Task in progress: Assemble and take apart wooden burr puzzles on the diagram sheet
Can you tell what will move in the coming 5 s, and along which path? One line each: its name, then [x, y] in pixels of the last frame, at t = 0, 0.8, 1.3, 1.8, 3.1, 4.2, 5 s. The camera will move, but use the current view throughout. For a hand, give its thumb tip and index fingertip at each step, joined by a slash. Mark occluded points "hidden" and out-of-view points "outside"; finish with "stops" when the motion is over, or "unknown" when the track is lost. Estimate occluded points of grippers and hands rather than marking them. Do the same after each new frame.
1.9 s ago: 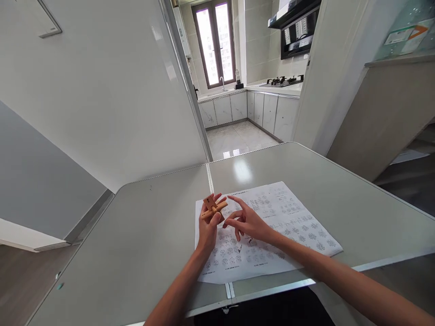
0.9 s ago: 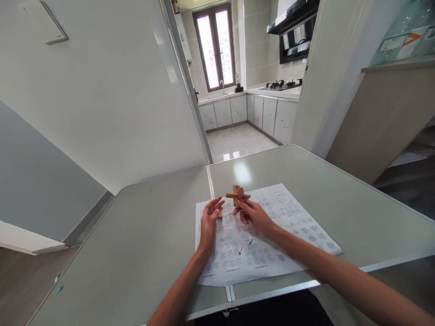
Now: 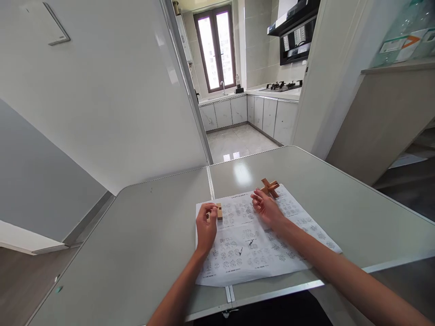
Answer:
light notched wooden piece: [208, 214] [217, 214] [224, 218] [217, 221] [220, 206] [231, 214] [219, 202]
light notched wooden piece: [220, 211] [223, 212] [231, 214] [234, 206] [237, 204] [234, 209] [237, 208]
left hand: [215, 207]/[218, 210] [228, 221]/[223, 205] [230, 231]/[231, 207] [219, 225]/[217, 208] [225, 214]/[224, 204] [233, 220]/[232, 212] [222, 208]/[225, 209]
right hand: [255, 188]/[258, 193] [235, 207]/[237, 212] [233, 224]/[228, 208] [233, 214]/[234, 200] [239, 203]/[230, 204] [235, 210]/[226, 209] [235, 208]/[231, 200]

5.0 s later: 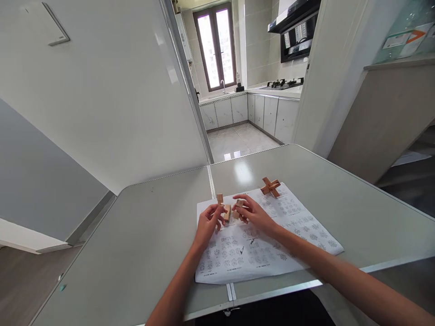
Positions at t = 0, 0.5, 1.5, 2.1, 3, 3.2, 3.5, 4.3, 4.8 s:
light notched wooden piece: [220, 201] [217, 203] [225, 208] [225, 213] [227, 214] [226, 213] [226, 215] [229, 216] [216, 208]
light notched wooden piece: [238, 207] [240, 202] [231, 210] [230, 212] [231, 211] [230, 211] [229, 210] [229, 211] [214, 204]
left hand: [223, 207]/[226, 208] [224, 208]/[219, 199] [233, 216]/[221, 197] [238, 221]/[231, 202] [232, 215]/[234, 207] [229, 212]/[232, 208] [229, 214]/[232, 211] [240, 225]/[232, 205] [225, 210]/[216, 197]
right hand: [236, 207]/[232, 198] [237, 206]/[233, 204] [236, 207]/[229, 206] [235, 209]/[238, 215] [237, 204]/[240, 214] [235, 209]/[235, 214] [234, 211]/[237, 217] [238, 202]/[237, 211] [235, 225]/[225, 214]

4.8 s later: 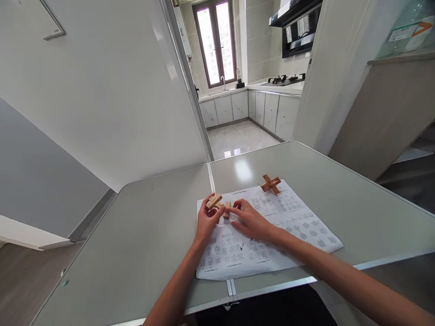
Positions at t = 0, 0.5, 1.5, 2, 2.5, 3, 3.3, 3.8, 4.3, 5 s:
light notched wooden piece: [215, 206] [217, 205] [218, 206] [218, 206] [222, 207] [221, 207] [221, 206] [226, 209] [217, 205] [219, 205]
light notched wooden piece: [214, 201] [216, 202] [216, 202] [217, 202] [220, 203] [220, 203] [219, 202] [224, 205] [215, 202] [217, 201]
light notched wooden piece: [227, 210] [232, 211] [233, 206] [235, 208] [235, 209] [235, 206] [235, 206] [235, 205] [240, 205] [232, 217]
left hand: [225, 207]/[216, 195] [226, 208]/[218, 196] [226, 208]/[218, 196] [228, 208]/[219, 197] [232, 212]/[223, 197] [231, 211]/[223, 197] [230, 211]/[222, 197] [236, 217]/[226, 198] [228, 209]/[218, 195] [229, 210]/[220, 196]
right hand: [234, 222]/[225, 211] [231, 220]/[230, 214] [235, 206]/[231, 205] [235, 205]/[235, 207] [233, 209]/[233, 210] [235, 206]/[234, 203] [235, 208]/[230, 202] [236, 208]/[232, 203] [240, 197]/[237, 198] [237, 204]/[235, 207]

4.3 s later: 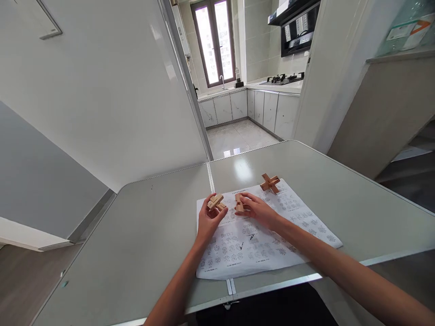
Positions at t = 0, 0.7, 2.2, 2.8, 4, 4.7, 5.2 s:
light notched wooden piece: [217, 205] [218, 204] [222, 205] [219, 205] [231, 213] [229, 214] [233, 200]
light notched wooden piece: [215, 201] [216, 200] [219, 202] [217, 201] [229, 210] [228, 211] [234, 198]
light notched wooden piece: [239, 204] [232, 216] [233, 199] [233, 203] [235, 210] [230, 213] [232, 199]
left hand: [227, 208]/[218, 195] [229, 209]/[219, 195] [231, 212]/[222, 196] [229, 209]/[219, 195] [237, 224]/[234, 203] [239, 223]/[233, 201] [230, 211]/[223, 195]
right hand: [240, 196]/[236, 197] [236, 203]/[234, 206] [237, 202]/[233, 196] [238, 202]/[231, 204] [236, 217]/[229, 212] [235, 207]/[235, 212] [239, 198]/[239, 207]

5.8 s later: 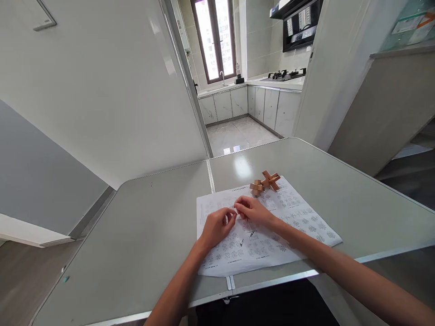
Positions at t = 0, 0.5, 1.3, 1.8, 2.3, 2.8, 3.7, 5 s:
left hand: [235, 217]/[236, 218] [236, 224]/[234, 230] stops
right hand: [234, 206]/[237, 210] [234, 212]/[234, 218] [234, 212]/[235, 219] [234, 212]/[235, 219] [234, 212]/[235, 218] stops

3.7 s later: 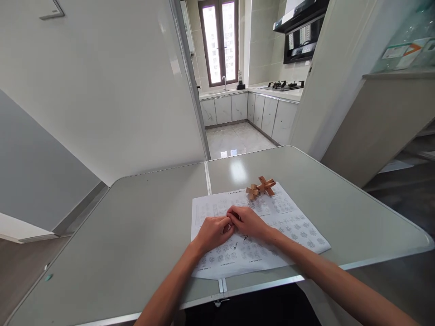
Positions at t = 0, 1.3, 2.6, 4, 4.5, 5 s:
dark wooden cross puzzle: [266, 187] [266, 187] [265, 183] [267, 178] [247, 191] [231, 208]
left hand: [230, 227]/[227, 232] [228, 226]/[226, 232] [231, 227]/[229, 231] [230, 226]/[230, 231] [231, 221]/[231, 223] [222, 206]/[226, 205]
right hand: [229, 215]/[229, 221] [229, 214]/[228, 219] [249, 185]/[249, 189] [268, 166]/[264, 170] [246, 180]/[244, 181] [229, 199]/[225, 200]

